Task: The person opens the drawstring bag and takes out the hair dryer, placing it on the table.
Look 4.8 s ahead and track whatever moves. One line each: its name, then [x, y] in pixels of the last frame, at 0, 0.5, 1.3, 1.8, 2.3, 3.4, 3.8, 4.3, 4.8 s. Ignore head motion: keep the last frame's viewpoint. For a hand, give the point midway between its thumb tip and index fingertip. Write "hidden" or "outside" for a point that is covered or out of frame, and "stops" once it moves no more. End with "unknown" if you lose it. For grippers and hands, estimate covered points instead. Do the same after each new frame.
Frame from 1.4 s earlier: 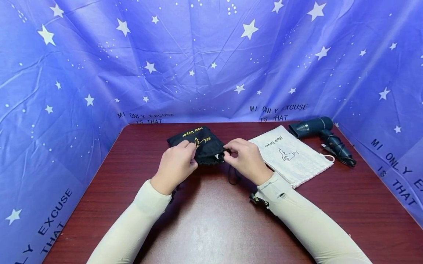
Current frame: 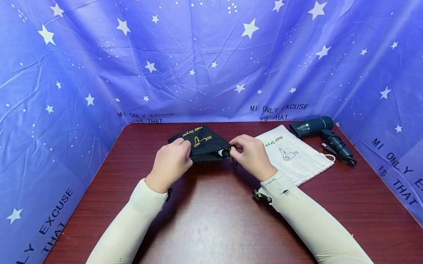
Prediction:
left hand: [189, 157] [187, 158] [183, 158] [183, 158] [183, 159] [195, 160] [196, 162] [199, 166] [202, 169]
right hand: [237, 146] [238, 145] [240, 145] [240, 145] [240, 145] [240, 152] [234, 159] [232, 157] [231, 160]

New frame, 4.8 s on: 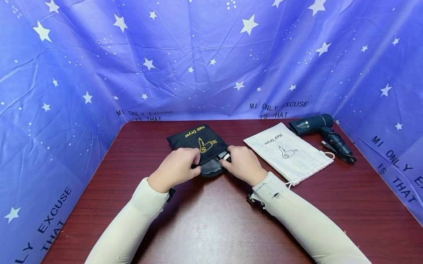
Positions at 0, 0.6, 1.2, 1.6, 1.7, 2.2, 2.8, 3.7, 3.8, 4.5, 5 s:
black drawstring bag: [201, 145] [201, 145] [201, 145] [201, 146] [201, 147] [200, 151] [199, 153] stops
left hand: [201, 167] [202, 166] [202, 167] [201, 162] [198, 157] [176, 141] [172, 142] [170, 144] stops

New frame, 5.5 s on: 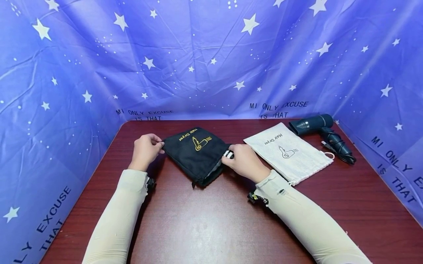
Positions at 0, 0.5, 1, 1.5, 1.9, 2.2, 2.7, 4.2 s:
black drawstring bag: [196, 152] [193, 152] [193, 152] [191, 152] [190, 152] [188, 151] stops
left hand: [167, 143] [165, 143] [164, 143] [162, 142] [160, 142] [158, 143] [157, 143] [154, 143]

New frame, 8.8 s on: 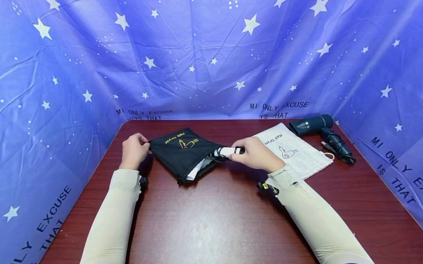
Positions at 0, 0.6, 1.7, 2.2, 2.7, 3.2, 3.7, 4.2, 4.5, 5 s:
left hand: [152, 144] [160, 144] [152, 144] [150, 144] [158, 142] [164, 144] [163, 145] [159, 142] stops

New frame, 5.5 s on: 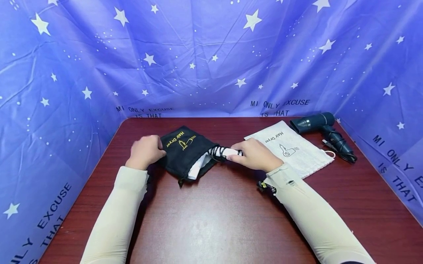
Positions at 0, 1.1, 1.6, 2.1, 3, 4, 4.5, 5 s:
white hair dryer with black cord: [213, 153] [214, 151] [212, 152] [211, 153] [208, 154] [205, 158] stops
left hand: [168, 153] [179, 170] [173, 164] [171, 162] [172, 160] stops

